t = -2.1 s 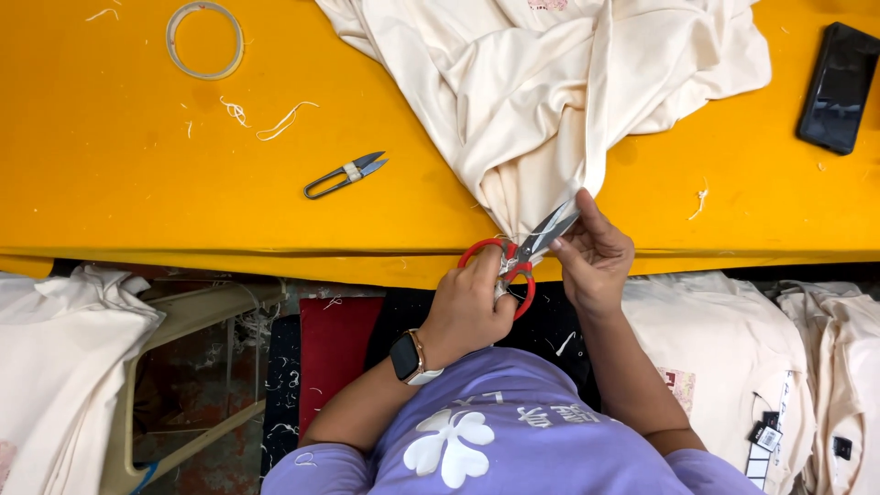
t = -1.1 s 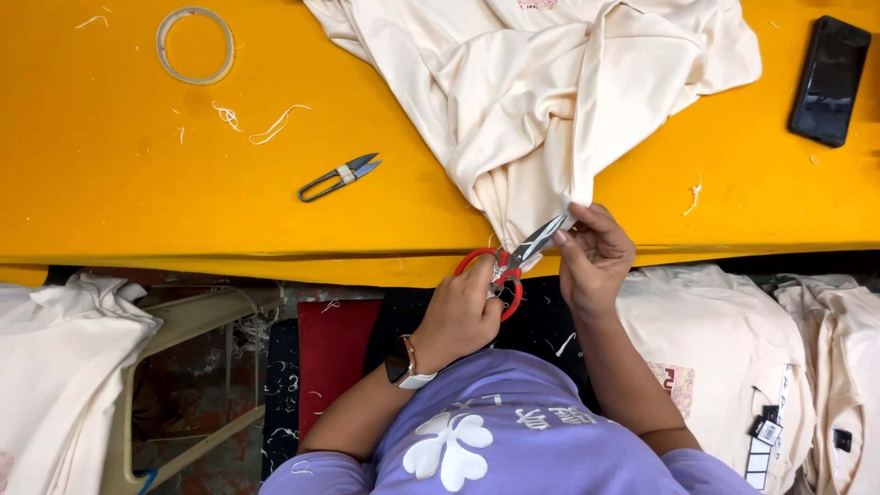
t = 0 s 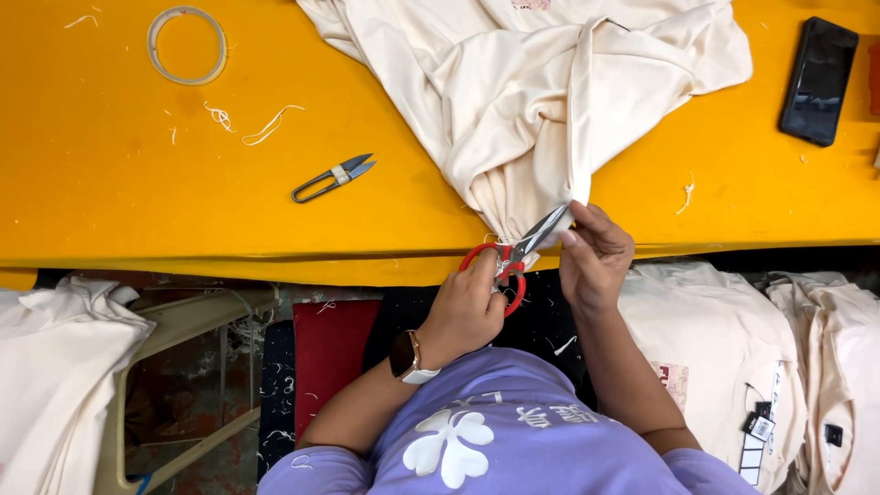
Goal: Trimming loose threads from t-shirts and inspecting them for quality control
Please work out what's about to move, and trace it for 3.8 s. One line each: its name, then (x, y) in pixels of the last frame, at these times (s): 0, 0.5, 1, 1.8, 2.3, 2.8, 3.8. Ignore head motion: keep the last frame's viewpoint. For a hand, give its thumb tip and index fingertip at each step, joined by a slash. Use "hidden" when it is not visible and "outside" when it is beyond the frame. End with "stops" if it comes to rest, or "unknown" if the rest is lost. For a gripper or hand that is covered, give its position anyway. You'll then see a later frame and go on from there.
right hand: (564, 238)/(583, 204) (548, 242)/(580, 197) (549, 244)/(582, 200) (553, 240)/(588, 196) (546, 238)/(579, 194) (546, 238)/(577, 192) (566, 237)/(590, 206)

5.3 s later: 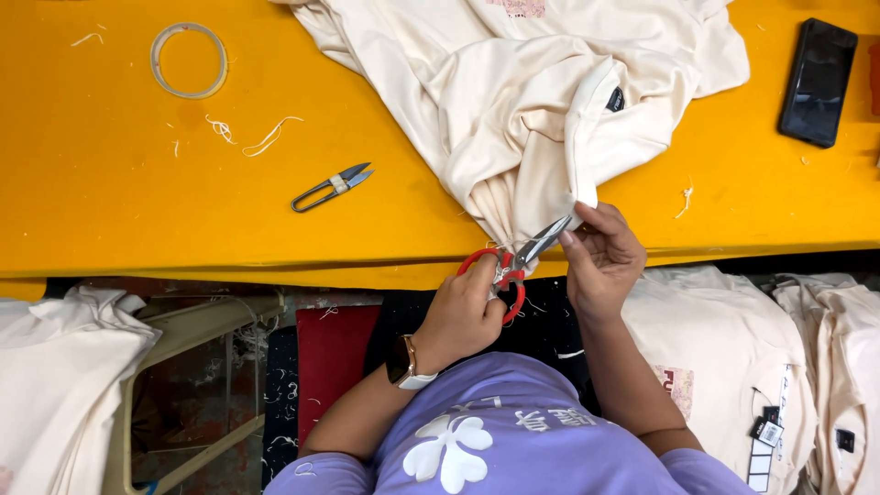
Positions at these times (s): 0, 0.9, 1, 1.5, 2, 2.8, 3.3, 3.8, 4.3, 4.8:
red-handled scissors: (514, 264) (519, 260) (517, 265) (517, 262) (518, 261) (511, 262) (513, 261) (492, 251) (496, 245) (492, 257)
left hand: (490, 301)/(500, 266) (496, 299)/(506, 265) (493, 301)/(505, 270) (495, 301)/(504, 267) (500, 304)/(505, 264) (491, 303)/(497, 266) (494, 301)/(500, 265) (492, 283)/(494, 241) (518, 267)/(502, 241) (483, 295)/(482, 263)
right hand: (566, 237)/(588, 206) (563, 242)/(591, 204) (571, 239)/(593, 208) (559, 245)/(589, 203) (555, 249)/(590, 204) (553, 244)/(584, 202) (555, 245)/(585, 204) (547, 251)/(581, 203) (550, 249)/(567, 192) (547, 242)/(578, 195)

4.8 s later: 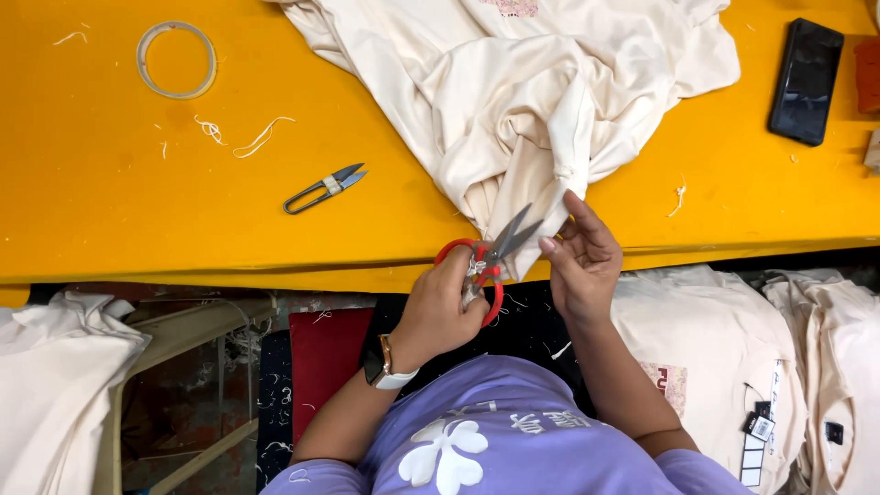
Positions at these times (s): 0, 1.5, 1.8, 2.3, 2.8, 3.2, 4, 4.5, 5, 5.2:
red-handled scissors: (488, 258) (506, 263) (511, 261) (513, 260) (511, 260) (505, 254) (510, 269) stops
left hand: (480, 297)/(478, 265) (485, 300)/(494, 265) (495, 297)/(498, 263) (496, 296)/(502, 262) (493, 296)/(498, 265) (488, 297)/(493, 264) (488, 304)/(498, 271) stops
right hand: (543, 243)/(573, 196) (546, 252)/(583, 205) (541, 254)/(581, 206) (537, 257)/(580, 204) (533, 257)/(576, 201) (540, 255)/(583, 198) (551, 251)/(595, 200) stops

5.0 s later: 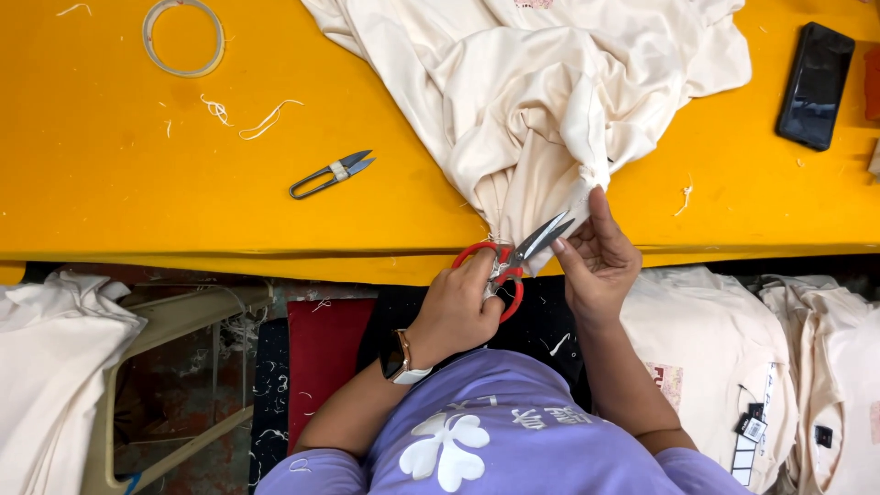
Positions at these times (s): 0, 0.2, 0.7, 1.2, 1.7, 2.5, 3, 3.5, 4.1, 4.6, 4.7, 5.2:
red-handled scissors: (510, 261) (512, 259) (485, 251) (507, 264) (512, 261) (211, 183) stops
cream FUBU t-shirt: (527, 88) (526, 87) (526, 87) (526, 87) (526, 87) (541, 115) (536, 103) (547, 108) (506, 203) (476, 154) (444, 162) (437, 158)
left hand: (489, 300)/(498, 264) (488, 295)/(501, 263) (472, 294)/(481, 262) (489, 300)/(496, 264) (493, 297)/(500, 262) (221, 195)/(206, 198) (507, 210)/(477, 197) (521, 247)/(488, 211) (336, 388)/(356, 351) (470, 325)/(477, 309) (451, 311)/(457, 297) (452, 253)/(468, 237)
right hand: (553, 243)/(600, 194) (554, 241)/(600, 193) (564, 229)/(590, 193) (559, 236)/(599, 188) (554, 239)/(597, 199) (809, 225)/(843, 223) (741, 205)/(766, 217) (712, 256)/(726, 245) outside/(850, 392) (653, 102)/(642, 79) (575, 251)/(562, 232) (491, 274)/(505, 248)

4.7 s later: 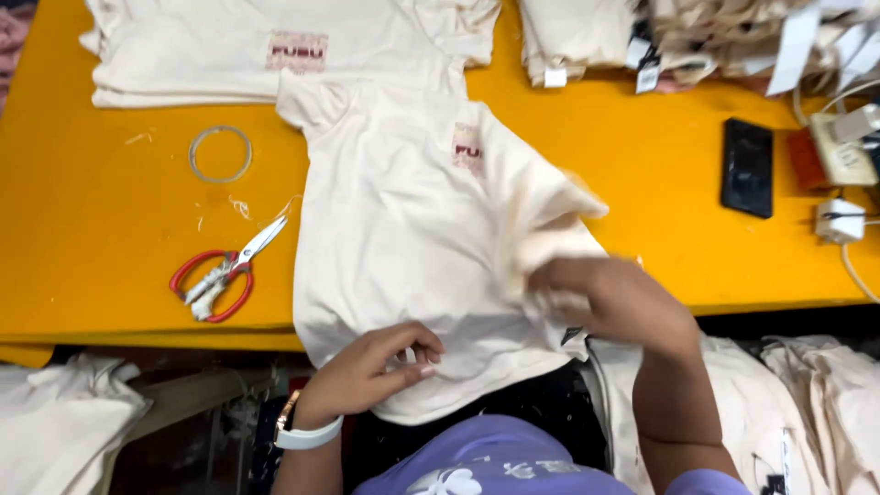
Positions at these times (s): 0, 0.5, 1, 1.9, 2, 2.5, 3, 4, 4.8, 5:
left hand: (432, 370)/(439, 358) (439, 320)/(453, 305) (461, 306)/(459, 263) (399, 274)/(402, 247) (395, 280)/(398, 252) (394, 285)/(400, 254) (396, 285)/(404, 257) (510, 273)/(500, 283) (506, 267)/(505, 285) (505, 273)/(505, 289)
right hand: (544, 312)/(532, 296) (474, 338)/(485, 313) (509, 305)/(512, 297) (575, 290)/(565, 286) (574, 292)/(566, 288) (570, 293)/(557, 287) (552, 286)/(545, 289) (530, 297)/(523, 290) (531, 292)/(524, 289) (534, 291)/(524, 291)

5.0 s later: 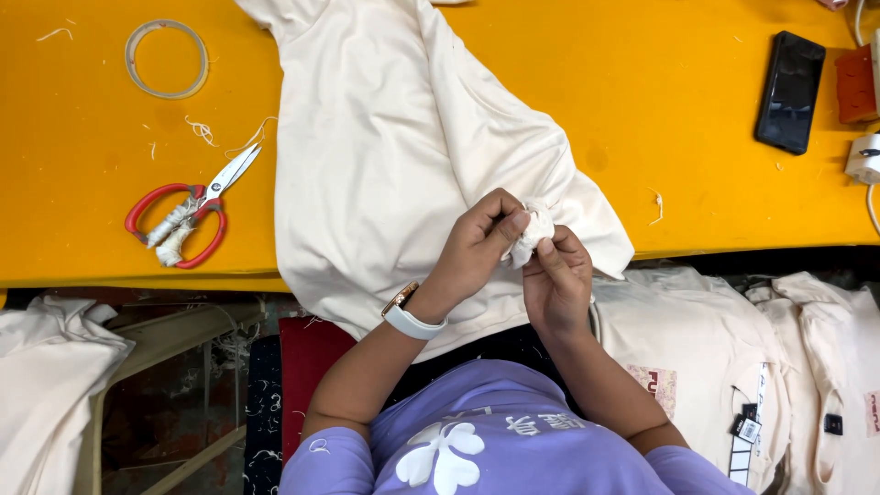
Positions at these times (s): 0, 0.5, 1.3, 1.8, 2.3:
cream FUBU t-shirt: (417, 172) (418, 166) (419, 168) (442, 168) (465, 162)
left hand: (523, 219)/(521, 236) (513, 248)/(525, 237) (507, 246)/(518, 233) (450, 237)/(464, 212) (438, 363)/(441, 339)
right hand: (548, 237)/(537, 236) (558, 241)/(557, 234) (556, 238)/(552, 231) (776, 167)/(790, 164) (582, 296)/(600, 293)

